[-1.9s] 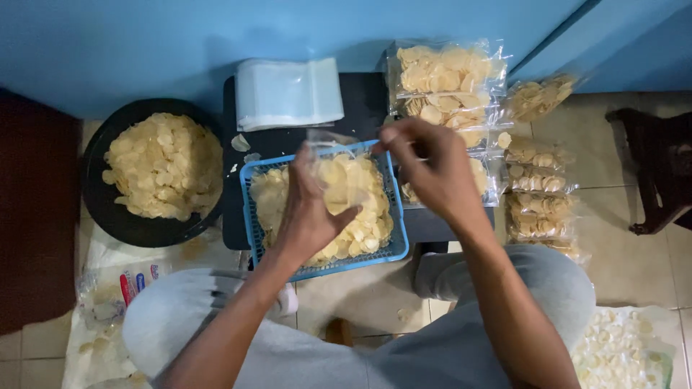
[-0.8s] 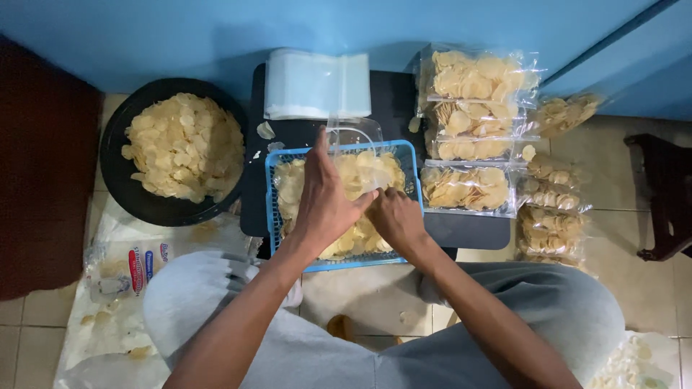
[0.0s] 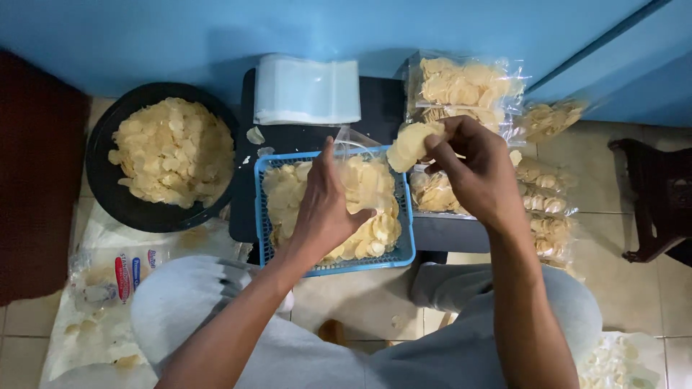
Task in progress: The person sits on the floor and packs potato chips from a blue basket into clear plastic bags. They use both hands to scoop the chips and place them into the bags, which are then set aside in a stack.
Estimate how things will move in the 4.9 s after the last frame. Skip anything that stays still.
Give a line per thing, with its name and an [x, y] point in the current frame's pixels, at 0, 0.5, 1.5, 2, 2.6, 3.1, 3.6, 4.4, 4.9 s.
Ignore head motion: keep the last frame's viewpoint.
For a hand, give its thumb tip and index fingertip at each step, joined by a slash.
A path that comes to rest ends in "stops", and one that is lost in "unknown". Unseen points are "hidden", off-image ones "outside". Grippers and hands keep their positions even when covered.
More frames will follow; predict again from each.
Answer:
clear plastic zip bag: [361, 173] [363, 176] [361, 177] [359, 178] [363, 180] [360, 183] [362, 187] [358, 192] [367, 186]
small stack of potato chips: [411, 145] [390, 172] [371, 165] hidden hidden hidden hidden hidden hidden
left hand: [375, 214]/[331, 136] [376, 217]/[340, 141] [378, 218]/[343, 142] [376, 218]/[344, 145] [371, 222]/[348, 149] [366, 215]/[345, 146] [353, 214]/[346, 153] [347, 224]/[342, 159] [388, 240]/[355, 155]
right hand: [430, 140]/[432, 139] [388, 180]/[384, 162] [370, 175]/[374, 162] [365, 182]/[364, 162] [372, 190]/[376, 198] [374, 188]/[351, 180] [388, 171]/[360, 172] [365, 239]/[357, 207] [360, 206]/[352, 217]

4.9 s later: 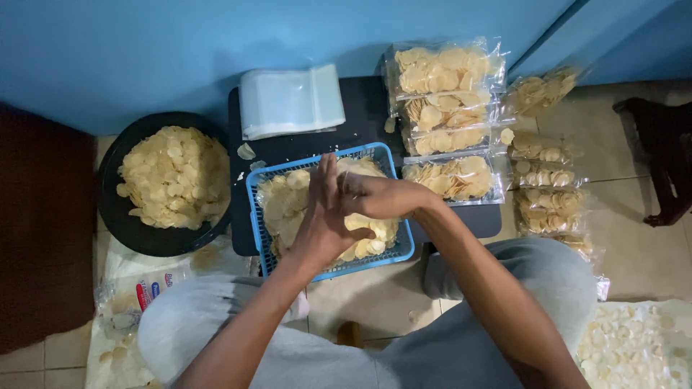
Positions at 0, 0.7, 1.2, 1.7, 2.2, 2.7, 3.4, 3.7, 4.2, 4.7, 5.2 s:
clear plastic zip bag: [350, 186] [296, 168] [275, 157] [262, 156] [283, 160] [294, 169] [354, 186] [356, 186] [348, 188] [350, 188] [341, 188]
small stack of potato chips: hidden hidden hidden hidden hidden [361, 186] [388, 148] [372, 178] hidden hidden hidden
left hand: [378, 236]/[333, 157] [337, 194]/[265, 143] [323, 180]/[245, 137] [310, 180]/[229, 136] [327, 186]/[247, 134] [340, 199]/[256, 138] [377, 226]/[329, 160] [381, 227]/[333, 162] [379, 227]/[334, 161] [381, 234]/[330, 153] [376, 233]/[320, 151]
right hand: [347, 207]/[341, 218] [382, 165]/[380, 162] [318, 239]/[322, 196] [371, 197]/[356, 201] [338, 187]/[331, 166] [364, 191]/[360, 185] [389, 154]/[381, 136] [364, 187]/[367, 175] [361, 188]/[355, 176] [363, 200]/[344, 180] [359, 191]/[340, 172]

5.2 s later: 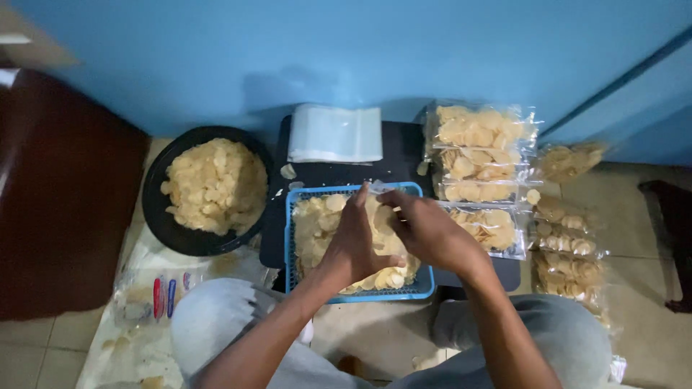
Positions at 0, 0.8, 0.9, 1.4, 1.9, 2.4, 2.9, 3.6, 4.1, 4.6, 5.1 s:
clear plastic zip bag: [379, 217] [371, 210] [364, 206] [352, 197] [342, 195] [344, 194] [351, 197] [373, 209] [371, 214] [380, 220] [379, 225]
small stack of potato chips: hidden hidden hidden hidden hidden hidden [387, 225] [387, 187] [383, 211] hidden hidden
left hand: [404, 264]/[365, 182] [383, 241]/[344, 183] [382, 236]/[339, 183] [376, 229]/[325, 174] [371, 222]/[316, 170] [371, 221]/[319, 171] [377, 228]/[329, 175] [389, 247]/[352, 181] [385, 250]/[349, 180] [378, 258]/[356, 195] [380, 255]/[341, 193]
right hand: [397, 222]/[382, 203] [425, 187]/[404, 184] [441, 180]/[420, 174] [368, 251]/[383, 219] [371, 245]/[374, 228] [397, 235]/[389, 217] [389, 234]/[387, 222] [396, 197]/[403, 186] [389, 214]/[386, 213] [404, 237]/[392, 242] [388, 234]/[377, 219]

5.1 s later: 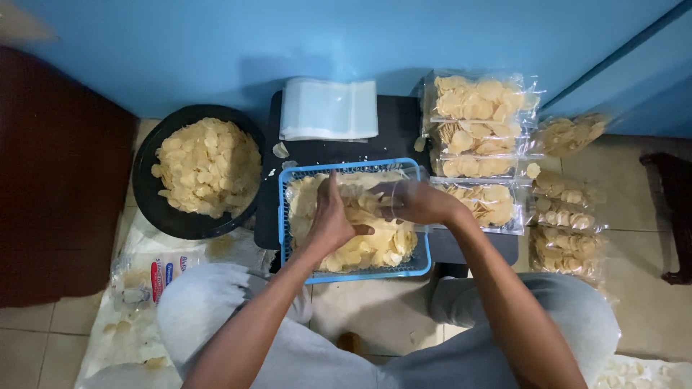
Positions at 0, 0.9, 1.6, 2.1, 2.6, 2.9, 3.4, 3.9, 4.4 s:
clear plastic zip bag: [373, 202] [382, 199] [378, 200] [377, 203] [376, 202] [373, 204] [355, 185] [336, 173] [290, 149]
left hand: [375, 233]/[333, 170] [348, 173]/[336, 173] [339, 171]/[333, 184] [334, 171]/[328, 183] [337, 171]/[330, 188] [330, 168]/[328, 186] [306, 158]/[316, 165] [310, 132]/[341, 151] [236, 126]/[272, 131]
right hand: [383, 211]/[372, 196] [396, 212]/[384, 199] [393, 219]/[384, 221] [392, 218]/[385, 205] [381, 220]/[383, 208] [391, 238]/[370, 237] [421, 204]/[390, 205] [360, 215]/[359, 219] [316, 249]/[288, 219]

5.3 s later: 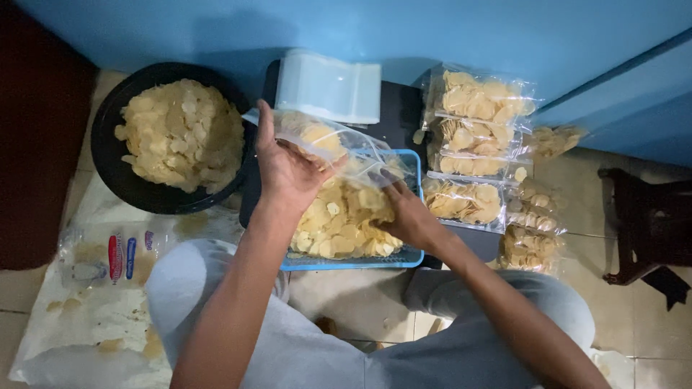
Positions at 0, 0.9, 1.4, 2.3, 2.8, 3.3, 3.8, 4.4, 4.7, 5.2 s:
clear plastic zip bag: [324, 146] [343, 147] [346, 150] [340, 154] [338, 154] [338, 154] [335, 155] [326, 154] [324, 154] [330, 153]
left hand: [256, 88]/[306, 118] [294, 104]/[321, 122] [295, 98]/[321, 119] [293, 104]/[318, 114] [295, 104]/[319, 116] [292, 100]/[315, 112] [286, 107]/[311, 114] [278, 108]/[304, 117] [274, 108]/[301, 115] [281, 102]/[309, 111]
right hand: [377, 229]/[373, 179] [391, 207]/[393, 209] [396, 190]/[395, 185] [380, 200]/[379, 198] [366, 209]/[368, 206] [370, 211]/[373, 215] [376, 208]/[374, 210] [369, 191]/[366, 177] [365, 181]/[363, 166] [384, 175]/[378, 173]

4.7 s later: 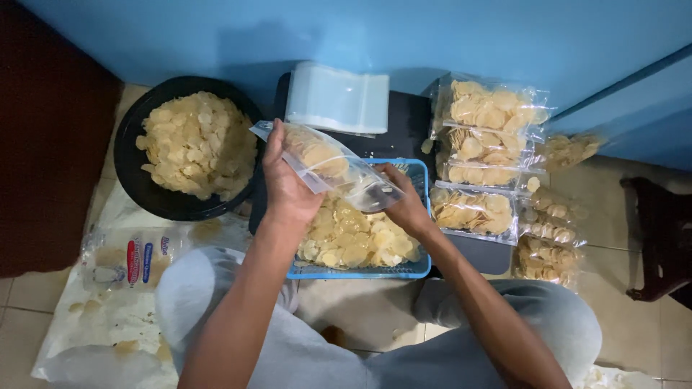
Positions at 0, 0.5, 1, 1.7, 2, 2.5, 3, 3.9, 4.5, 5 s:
clear plastic zip bag: [327, 164] [332, 163] [327, 156] [337, 161] [341, 171] [352, 175] [327, 157] [328, 160] [326, 162] [333, 162]
left hand: [277, 120]/[304, 127] [283, 114]/[311, 122] [279, 123]/[308, 134] [298, 111]/[303, 133] [303, 124]/[296, 146] [316, 134]/[330, 156] [279, 120]/[303, 135] [278, 121]/[305, 134] [282, 117]/[307, 132] [294, 121]/[315, 134]
right hand: [368, 190]/[367, 175] [387, 185]/[381, 182] [400, 160]/[410, 163] [397, 186]/[388, 191] [383, 204]/[379, 220] [402, 208]/[383, 212] [423, 231]/[419, 218] [396, 203]/[398, 202] [382, 217]/[383, 212] [349, 218]/[345, 199]

